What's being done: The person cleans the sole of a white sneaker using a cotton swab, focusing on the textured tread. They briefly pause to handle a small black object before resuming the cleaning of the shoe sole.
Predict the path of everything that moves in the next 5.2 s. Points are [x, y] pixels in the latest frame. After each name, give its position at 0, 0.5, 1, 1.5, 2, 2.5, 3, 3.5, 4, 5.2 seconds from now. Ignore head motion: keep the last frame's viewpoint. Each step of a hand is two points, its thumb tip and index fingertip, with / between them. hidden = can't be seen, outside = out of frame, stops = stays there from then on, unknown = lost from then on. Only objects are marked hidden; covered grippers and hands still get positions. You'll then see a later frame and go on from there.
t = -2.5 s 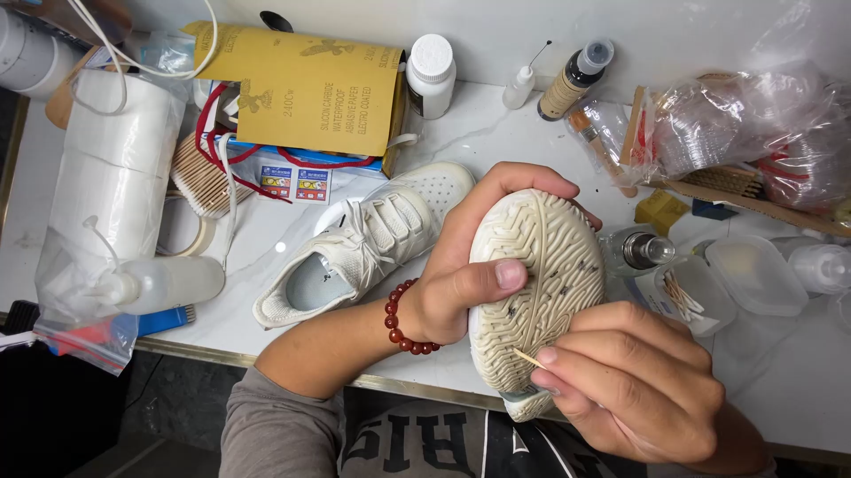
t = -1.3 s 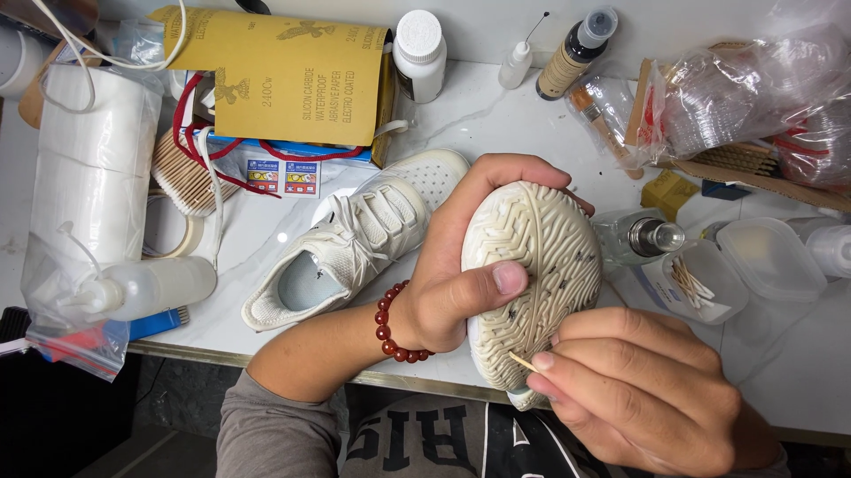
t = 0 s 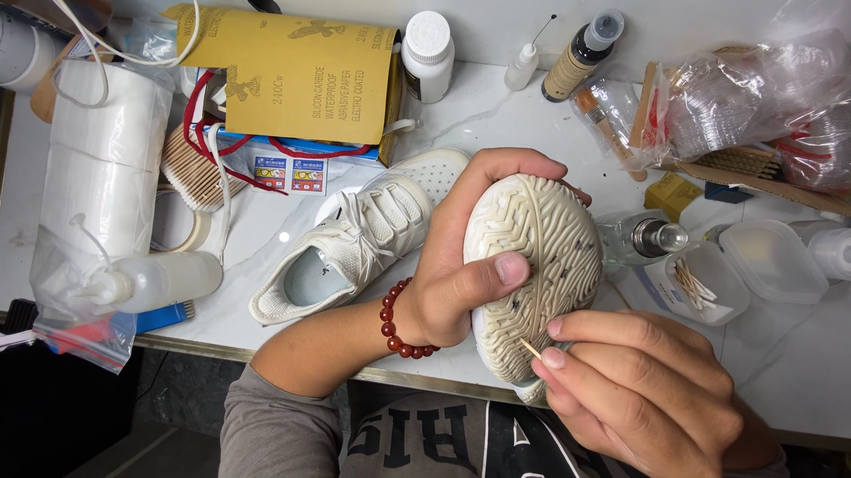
white sneaker with textured sole: [532, 279] [530, 270] [519, 270] [511, 269] [501, 264] [511, 273] [505, 266] [494, 274] [493, 278] [514, 292]
wooden cotton swab: [536, 353] [562, 370] [578, 367] [588, 362] [602, 353] [572, 384] [567, 385] [594, 377] [561, 372] [573, 356]
left hand: [515, 268]/[543, 183] [508, 273]/[537, 183] [501, 307]/[494, 185] [505, 313]/[488, 189] [455, 293]/[466, 168] [453, 291]/[478, 170] [503, 317]/[471, 191] [465, 329]/[437, 206] [467, 329]/[444, 204] [492, 344]/[479, 212]
right hand: [539, 349]/[556, 344] [542, 347]/[554, 333] [548, 348]/[553, 341] [555, 340]/[563, 330] [582, 346]/[574, 336] [545, 376]/[547, 347] [546, 350]/[559, 341] [565, 341]/[576, 329] [538, 357]/[541, 346] [549, 356]/[557, 355]

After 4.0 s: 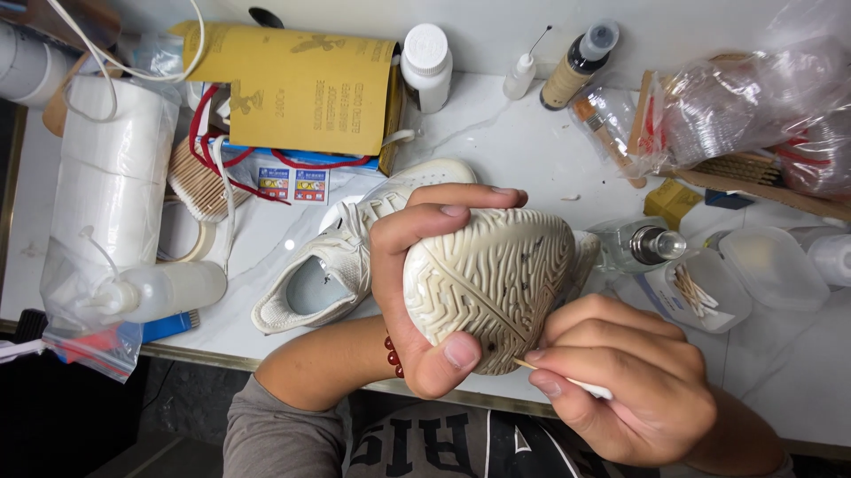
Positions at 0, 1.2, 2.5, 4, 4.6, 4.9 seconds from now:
white sneaker with textured sole: [495, 285] [516, 299] [512, 288] [518, 300] [530, 294] [528, 291]
wooden cotton swab: [564, 378] [576, 363] [580, 384] [617, 383] [580, 396] [581, 396]
left hand: [469, 336]/[447, 213] [493, 351]/[481, 220] [482, 330]/[483, 198] [453, 267]/[518, 182] [500, 304]/[534, 202] [517, 315]/[538, 203]
right hand: [541, 363]/[544, 352] [552, 362]/[560, 361] [559, 374]/[561, 373] [586, 373]/[587, 348] [543, 370]/[562, 350] [546, 372]/[563, 355]

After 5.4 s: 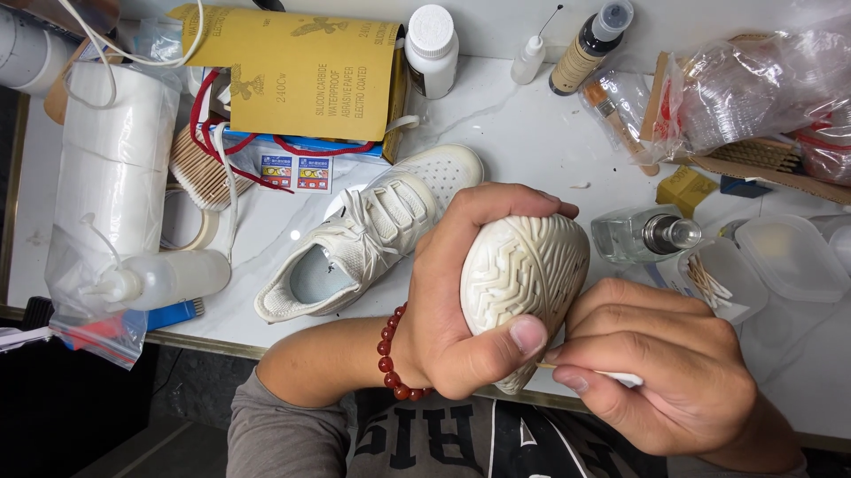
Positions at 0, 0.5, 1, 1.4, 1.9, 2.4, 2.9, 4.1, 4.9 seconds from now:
white sneaker with textured sole: [527, 285] [523, 286] [521, 282] [519, 280] [516, 280] [520, 280] [550, 270] [542, 247] [497, 266]
wooden cotton swab: [590, 373] [590, 372] [597, 365] [597, 368] [579, 382] [633, 329] [743, 243] [731, 249] [732, 251]
left hand: [528, 323]/[529, 207] [522, 315]/[527, 194] [516, 313]/[523, 193] [515, 311]/[523, 187] [512, 311]/[516, 185] [513, 311]/[502, 183] [544, 310]/[515, 178] [545, 298]/[516, 142] [417, 210]/[507, 134]
right hand: [560, 365]/[566, 356] [558, 355]/[565, 339] [568, 352]/[574, 352] [566, 349]/[572, 347] [557, 379]/[559, 368] [618, 334]/[604, 334] [728, 236]/[738, 235] [717, 239]/[720, 243] [726, 243]/[719, 252]

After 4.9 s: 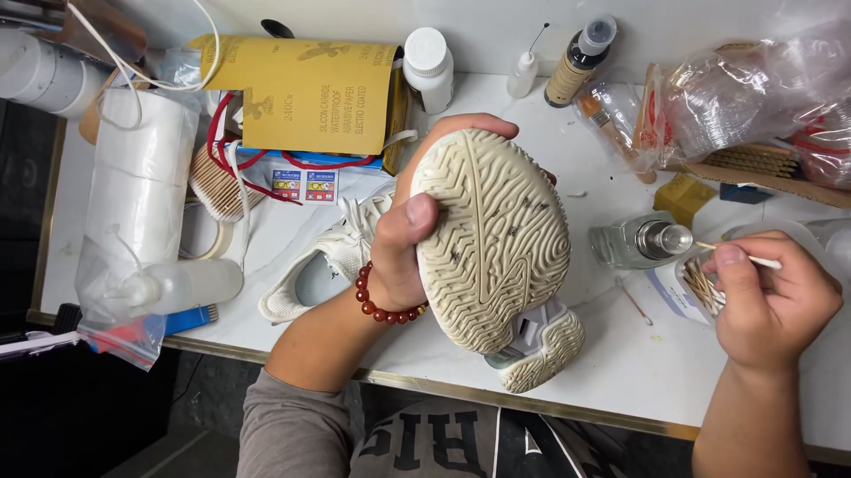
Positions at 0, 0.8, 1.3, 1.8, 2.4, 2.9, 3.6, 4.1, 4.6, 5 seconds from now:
white sneaker with textured sole: [496, 256] [515, 274] [523, 267] [524, 268] [524, 267] [527, 268] [523, 262] stops
wooden cotton swab: [738, 255] [566, 376] [562, 371] [555, 371] [540, 345] [539, 376] [542, 379] [558, 368] [544, 373] [554, 358]
left hand: [422, 202]/[506, 141] [449, 215]/[550, 168] [465, 232]/[554, 174] [480, 239]/[549, 174] [477, 240]/[544, 172] [479, 241]/[548, 173] [479, 241]/[540, 168] [481, 240]/[540, 167] [483, 232]/[537, 164] [481, 226]/[536, 164]
right hand: [732, 247]/[725, 256] [537, 354]/[548, 338] [529, 353]/[548, 337] [525, 354]/[537, 334] [532, 339]/[544, 328] [517, 355]/[531, 338] [513, 360]/[527, 343] [529, 348]/[540, 331] [521, 350]/[532, 333] [534, 340]/[542, 317]

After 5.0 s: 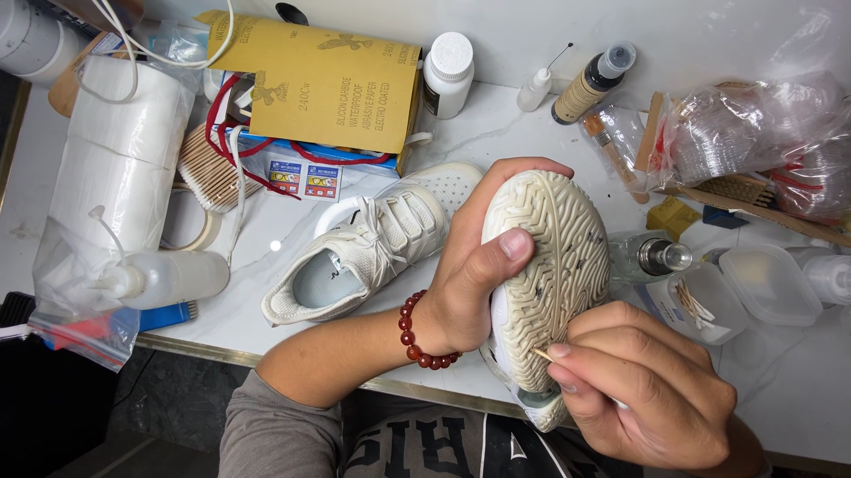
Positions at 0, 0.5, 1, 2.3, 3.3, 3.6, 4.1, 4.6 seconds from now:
wooden cotton swab: [580, 378] [580, 383] [578, 378] [576, 382] [555, 376] [572, 386] [558, 377] [563, 373]
left hand: [519, 244]/[559, 183] [524, 247]/[560, 187] [517, 233]/[560, 178] [518, 238]/[550, 185] [530, 241]/[541, 179] stops
right hand: [558, 359]/[568, 337] [554, 356]/[563, 341] [553, 354]/[567, 336] [548, 358]/[562, 349] [536, 358]/[553, 340] [548, 359]/[560, 341] stops

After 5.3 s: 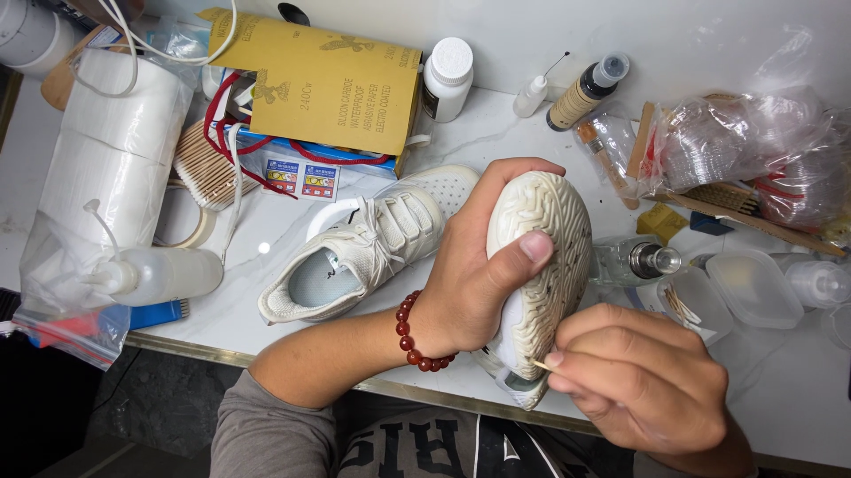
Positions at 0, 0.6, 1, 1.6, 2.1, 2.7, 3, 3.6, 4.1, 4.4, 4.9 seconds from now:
white sneaker with textured sole: [537, 281] [535, 271] [562, 304] [536, 378] [462, 338] [478, 338] stops
wooden cotton swab: [558, 373] [603, 358] [737, 368] [795, 307] [649, 264] [597, 227] [606, 238] [607, 257] [604, 260] [648, 249] [752, 227]
left hand: [542, 244]/[548, 183] [541, 240]/[542, 173] [601, 330]/[590, 231] [590, 360]/[597, 291] [496, 210]/[492, 226] [451, 304]/[442, 269] unknown
right hand: [547, 368]/[561, 350] [581, 341]/[594, 331] [691, 346]/[691, 327] [823, 345]/[776, 318] [646, 266]/[640, 269] [586, 232]/[584, 231] [594, 242]/[590, 236] [592, 263]/[589, 248] [591, 268]/[587, 254] [640, 257]/[636, 247] [742, 223]/[722, 224]

